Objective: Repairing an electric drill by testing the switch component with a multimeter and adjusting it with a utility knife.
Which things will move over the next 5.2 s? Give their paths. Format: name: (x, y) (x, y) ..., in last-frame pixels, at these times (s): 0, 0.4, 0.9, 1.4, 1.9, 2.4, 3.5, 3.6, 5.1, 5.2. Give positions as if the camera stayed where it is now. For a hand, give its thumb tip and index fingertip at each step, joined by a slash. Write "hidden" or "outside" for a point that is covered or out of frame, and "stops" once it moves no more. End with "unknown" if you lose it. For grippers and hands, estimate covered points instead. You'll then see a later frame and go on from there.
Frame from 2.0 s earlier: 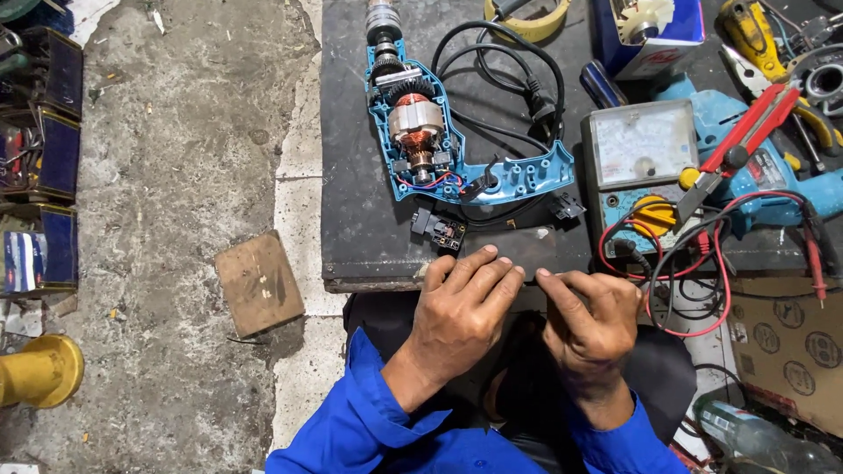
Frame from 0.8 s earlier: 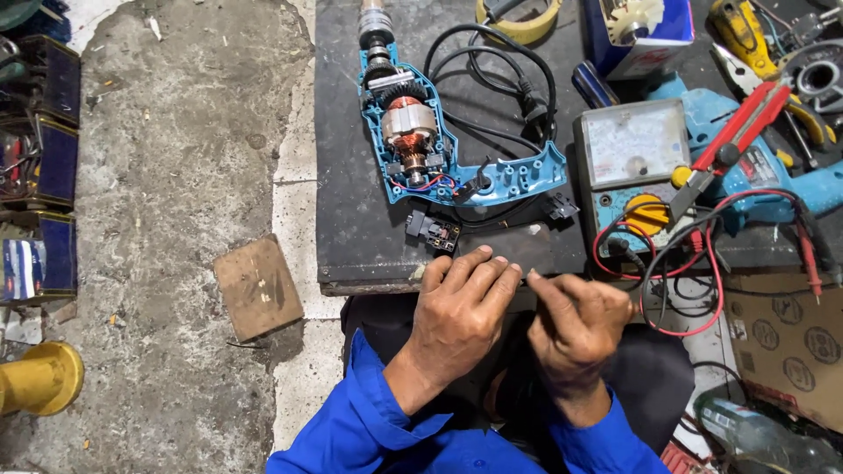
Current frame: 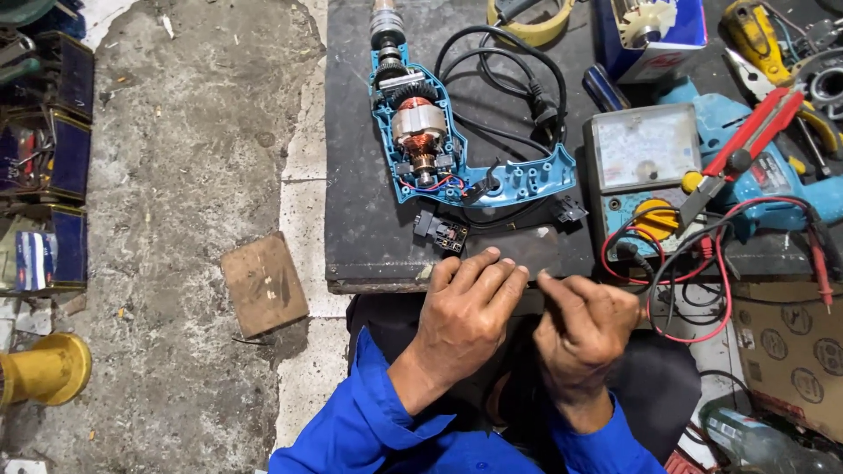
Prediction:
black drill trigger switch: (441, 232) (441, 232) (441, 232) (441, 232) (441, 232) (441, 232) (438, 244) (437, 245) (395, 266) (394, 267)
left hand: (511, 279)/(522, 271) (511, 281)/(522, 270) (510, 280)/(524, 272) (509, 280)/(520, 271) (509, 280)/(522, 271) (457, 265)/(444, 245) (458, 260)/(427, 227) (457, 261)/(424, 232) (420, 275)/(383, 260) (418, 275)/(381, 260)
right hand: (557, 283)/(538, 279) (563, 295)/(538, 279) (572, 304)/(568, 301) (565, 305)/(564, 293) (556, 280)/(555, 279) (557, 261)/(548, 260) (546, 250)/(536, 247) (546, 250)/(534, 248) (451, 242)/(448, 237) (442, 241)/(442, 236)

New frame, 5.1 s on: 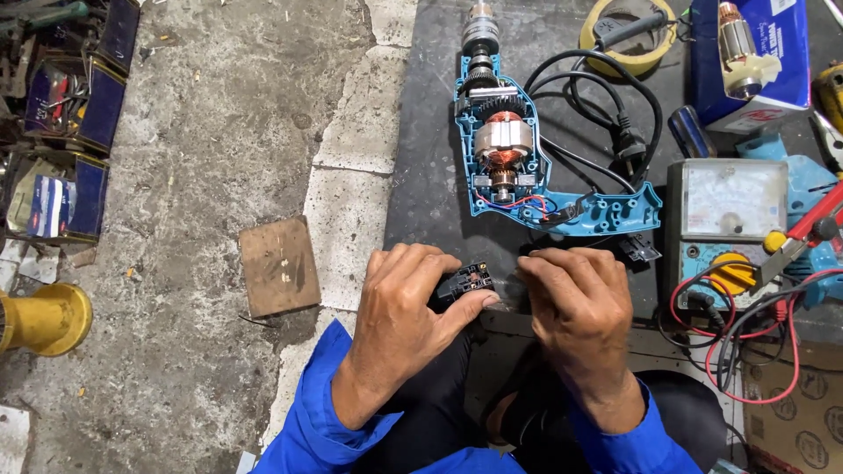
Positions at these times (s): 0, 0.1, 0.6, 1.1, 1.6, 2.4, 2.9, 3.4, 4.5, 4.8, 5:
black drill trigger switch: (466, 282) (465, 282) (467, 278) (470, 277) (485, 276) stops
red utility knife: hidden hidden hidden hidden hidden (828, 200) hidden hidden (633, 327) (628, 326) (657, 296)
left hand: (495, 296)/(456, 273) (493, 296)/(454, 273) (493, 292)/(458, 265) (497, 293)/(460, 265) (511, 295)/(477, 262) (518, 307)/(487, 267) (512, 304)/(484, 265) (510, 303)/(487, 260) stops
right hand: (525, 265)/(524, 260) (516, 263)/(519, 259) (506, 278)/(508, 264) (647, 291)/(653, 286) outside (797, 209)/(831, 229) unknown

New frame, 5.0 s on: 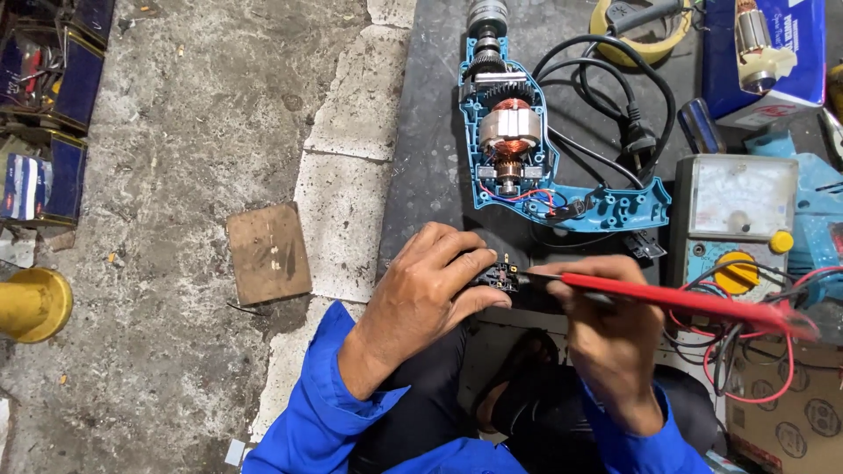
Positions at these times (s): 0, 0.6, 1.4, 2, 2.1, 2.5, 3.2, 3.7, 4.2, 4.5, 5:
black drill trigger switch: (497, 276) (505, 349) (502, 321) (489, 311) (492, 309) (498, 302) (496, 289) (496, 284) stops
red utility knife: (672, 299) (737, 387) (683, 419) (640, 421) (638, 414) (674, 416) (657, 370) (632, 340) (625, 317) (615, 308) (621, 309)
left hand: (510, 301)/(492, 262) (545, 372)/(504, 326) (533, 333)/(519, 272) (471, 293)/(487, 250) (470, 294)/(485, 248) (478, 294)/(489, 253) (482, 292)/(491, 257) stops
right hand: (553, 283)/(569, 277) (633, 334)/(651, 325) (589, 371)/(617, 357) (578, 367)/(610, 329) (570, 364)/(614, 326) (572, 366)/(628, 347) (544, 328)/(566, 311) (526, 304)/(536, 298) (521, 292)/(528, 291) (516, 289)/(528, 287) (521, 288)/(536, 283)

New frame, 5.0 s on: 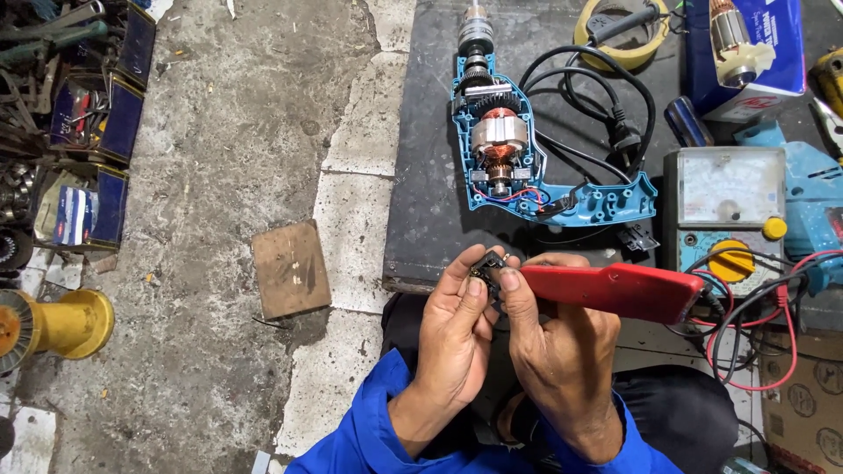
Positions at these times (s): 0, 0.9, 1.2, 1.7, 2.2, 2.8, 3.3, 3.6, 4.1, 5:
red utility knife: (602, 290) (665, 377) (602, 386) (596, 386) (620, 372) (616, 314) (615, 305) (620, 301) (616, 311) (659, 328)
right hand: (509, 275)/(523, 270) (558, 317)/(572, 303) (523, 322)/(544, 316) (516, 332)/(537, 319) (519, 310)/(535, 295) (513, 282)/(527, 277) (507, 280)/(523, 272) (513, 280)/(522, 274) (512, 281)/(528, 272) (551, 291)/(562, 282)

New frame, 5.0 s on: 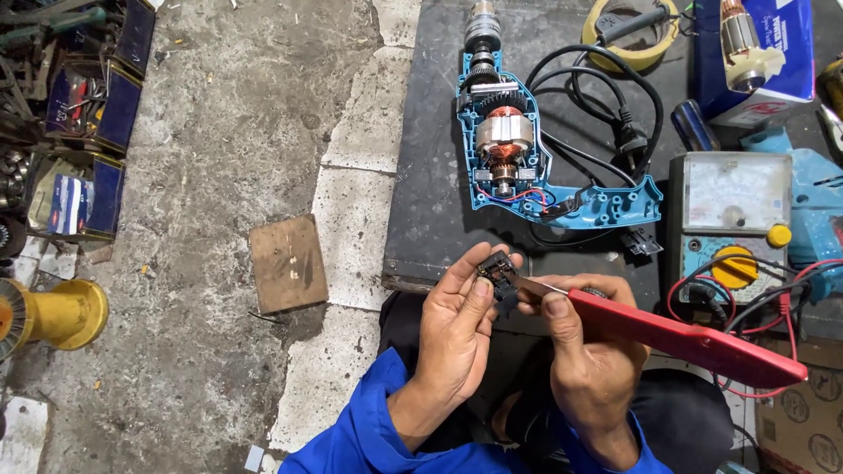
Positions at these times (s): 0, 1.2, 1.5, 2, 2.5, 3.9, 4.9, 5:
red utility knife: (661, 334) (624, 314) (622, 323) (613, 345) (613, 356) (607, 351) (627, 329) (641, 335)
right hand: (553, 295)/(564, 285) (522, 289)/(527, 281) (522, 296)/(534, 283) (515, 306)/(530, 289) (515, 312)/(527, 294) (513, 301)/(527, 289) (526, 300)/(534, 285) (532, 300)/(540, 287)

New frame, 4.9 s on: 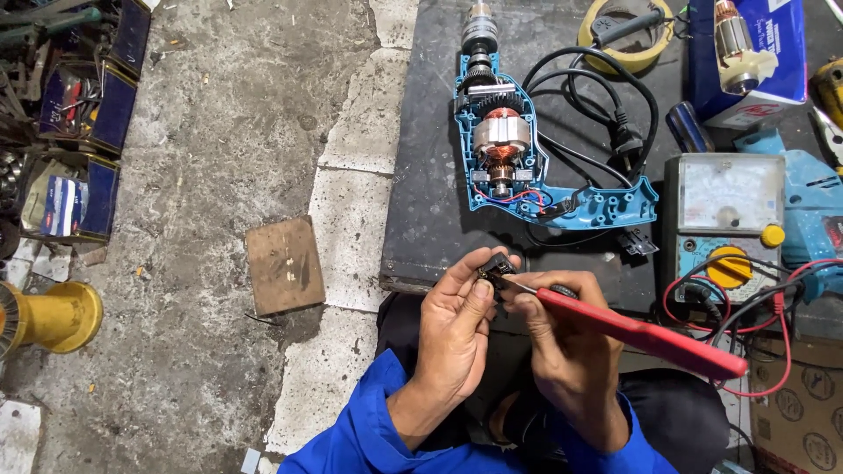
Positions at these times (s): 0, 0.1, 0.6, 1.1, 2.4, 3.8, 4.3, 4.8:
red utility knife: (624, 329) (638, 335) (648, 363) (619, 330) (620, 334) (629, 328) (634, 331) (680, 307)
right hand: (524, 300)/(531, 286) (530, 300)/(538, 287) (535, 310)/(546, 297) (519, 292)/(529, 282) (521, 298)/(534, 282) (526, 290)/(537, 282) (531, 292)/(542, 283) (587, 278)/(588, 277)

